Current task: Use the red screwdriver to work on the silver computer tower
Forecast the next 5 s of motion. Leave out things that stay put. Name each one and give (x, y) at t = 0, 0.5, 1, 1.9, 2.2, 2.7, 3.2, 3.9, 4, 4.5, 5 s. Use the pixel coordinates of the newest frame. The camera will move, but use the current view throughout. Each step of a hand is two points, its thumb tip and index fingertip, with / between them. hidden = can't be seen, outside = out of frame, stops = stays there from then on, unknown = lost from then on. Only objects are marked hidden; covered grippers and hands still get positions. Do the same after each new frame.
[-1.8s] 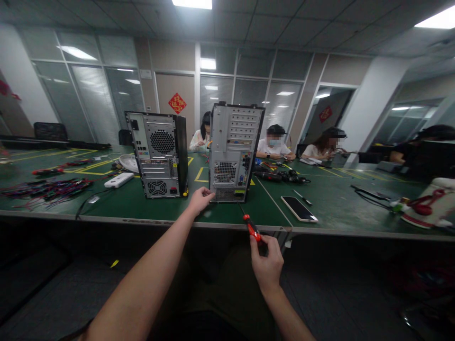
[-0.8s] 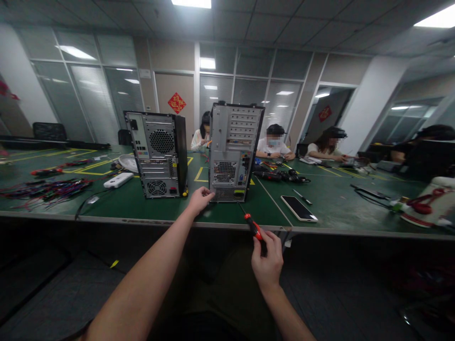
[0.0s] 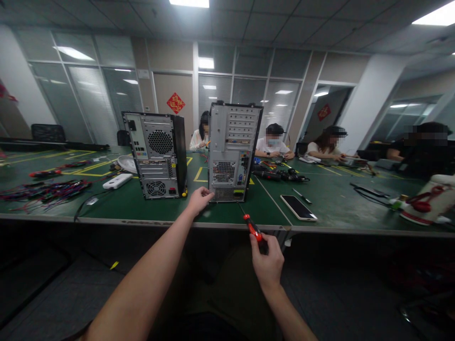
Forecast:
right hand: (253, 236)/(256, 235) (256, 237)/(260, 233) (261, 238)/(260, 228) stops

